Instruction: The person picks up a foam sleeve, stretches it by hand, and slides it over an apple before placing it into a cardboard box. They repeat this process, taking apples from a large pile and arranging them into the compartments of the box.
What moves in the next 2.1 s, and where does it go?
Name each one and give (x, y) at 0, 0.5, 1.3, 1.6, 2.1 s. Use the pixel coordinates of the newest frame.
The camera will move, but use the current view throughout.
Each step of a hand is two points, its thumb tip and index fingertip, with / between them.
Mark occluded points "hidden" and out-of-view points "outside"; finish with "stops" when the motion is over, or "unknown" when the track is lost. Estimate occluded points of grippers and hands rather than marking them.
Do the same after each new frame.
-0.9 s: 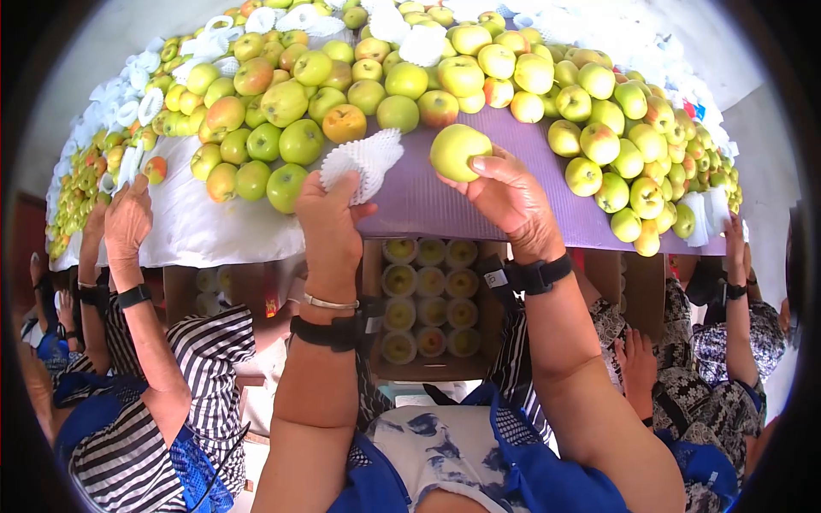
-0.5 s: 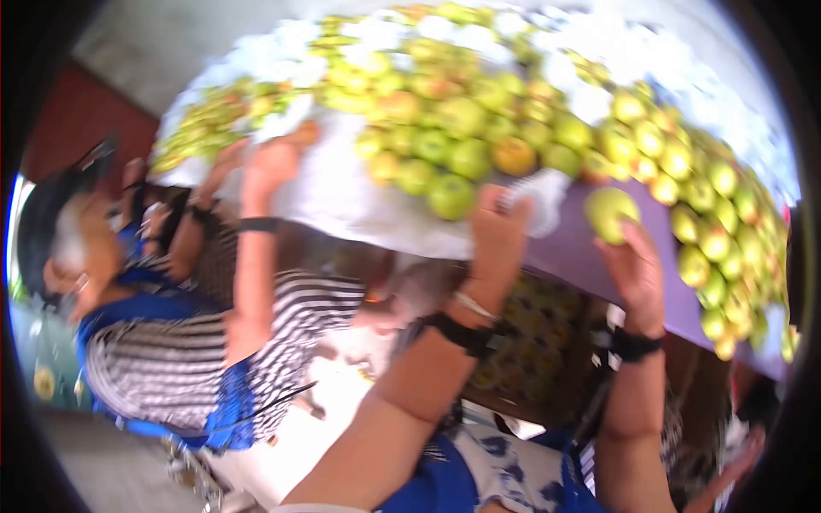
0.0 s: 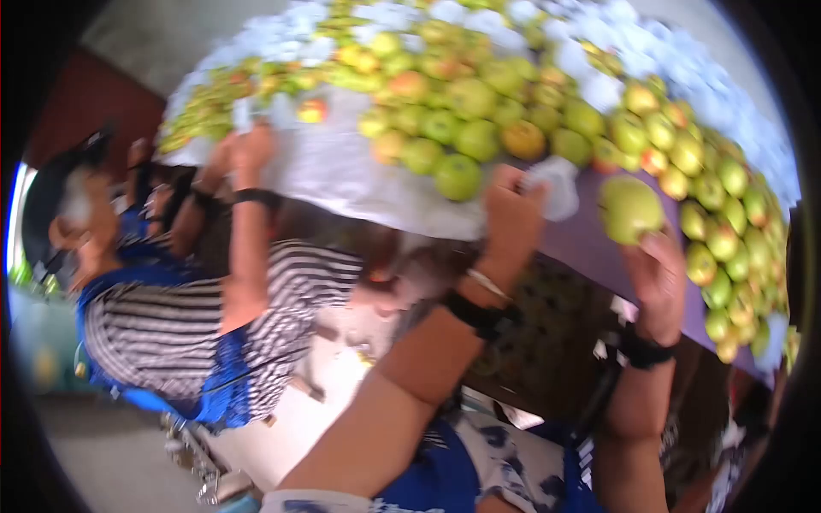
yellow-green apple: (630, 210) (592, 224) (613, 203) (591, 209) (582, 203)
white foam net sleeve: (553, 187) (563, 177) (593, 186) (585, 190) (582, 198)
left hand: (542, 186)/(529, 188) (564, 187)/(550, 190) (587, 226)/(581, 214) (589, 212)/(574, 183) (579, 206)/(572, 178)
right hand: (647, 237)/(627, 188) (612, 243)/(585, 197) (591, 220)/(631, 185) (582, 227)/(610, 184) (601, 210)/(607, 206)

